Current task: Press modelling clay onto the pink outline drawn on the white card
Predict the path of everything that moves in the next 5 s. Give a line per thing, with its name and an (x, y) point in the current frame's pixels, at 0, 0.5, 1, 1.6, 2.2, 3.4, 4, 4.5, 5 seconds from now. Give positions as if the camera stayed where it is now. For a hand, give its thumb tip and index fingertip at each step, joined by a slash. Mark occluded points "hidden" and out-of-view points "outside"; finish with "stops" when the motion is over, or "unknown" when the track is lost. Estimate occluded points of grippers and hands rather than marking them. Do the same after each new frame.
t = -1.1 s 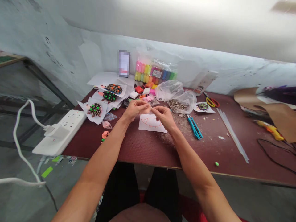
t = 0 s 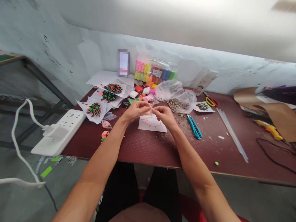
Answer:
small piece of peach modelling clay: (152, 109) (152, 111) (152, 111) (151, 110) (150, 111) (151, 116) (144, 119) stops
left hand: (153, 109)/(152, 109) (155, 108)/(150, 111) (154, 108)/(151, 110) (155, 107)/(152, 109) (153, 109)/(150, 111) (140, 112)/(142, 113) stops
right hand: (150, 109)/(152, 113) (151, 113)/(151, 115) (151, 111)/(152, 114) (151, 112)/(152, 114) (148, 112)/(151, 116) (151, 116)/(150, 117) (143, 119)/(142, 119) (143, 120)/(141, 121) (149, 122)/(142, 122)

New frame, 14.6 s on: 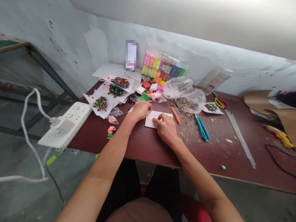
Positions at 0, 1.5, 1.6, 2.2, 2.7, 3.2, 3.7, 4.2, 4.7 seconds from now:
right hand: (157, 121)/(153, 121) (151, 119)/(148, 121) (151, 118)/(148, 119) (152, 117)/(148, 117) (150, 117)/(148, 118) (147, 114)/(147, 114) (156, 110)/(152, 111) (157, 116)/(152, 114) (152, 121)/(148, 119)

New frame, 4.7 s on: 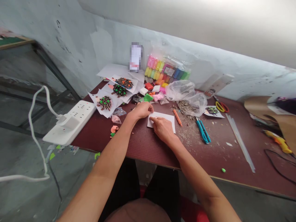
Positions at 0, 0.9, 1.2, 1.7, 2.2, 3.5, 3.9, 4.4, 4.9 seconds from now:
left hand: (148, 112)/(152, 113) (148, 112)/(152, 113) (148, 113)/(152, 113) (148, 112)/(152, 113) (148, 112)/(152, 113) (150, 115)/(150, 114) (149, 121)/(151, 114) stops
right hand: (153, 122)/(150, 120) (155, 124)/(149, 119) (156, 122)/(150, 115) (157, 123)/(152, 116) (159, 125)/(153, 118) (161, 125)/(155, 119) (160, 125)/(152, 119) (161, 125)/(154, 119) (162, 123)/(156, 115)

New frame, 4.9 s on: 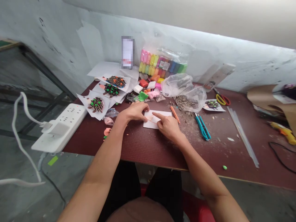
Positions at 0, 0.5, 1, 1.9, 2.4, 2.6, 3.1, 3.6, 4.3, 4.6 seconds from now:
left hand: (146, 120)/(147, 112) (146, 120)/(147, 113) (145, 119)/(147, 112) (145, 119)/(147, 112) (144, 119)/(147, 113) (144, 119)/(147, 112) (144, 119)/(147, 112) (144, 119)/(147, 113) (143, 110)/(148, 112) (143, 113)/(147, 112)
right hand: (159, 121)/(153, 113) (157, 123)/(150, 115) (155, 124)/(148, 117) (154, 124)/(147, 116) (153, 124)/(146, 117) (153, 124)/(146, 117) (153, 124)/(145, 117) (154, 124)/(148, 116) stops

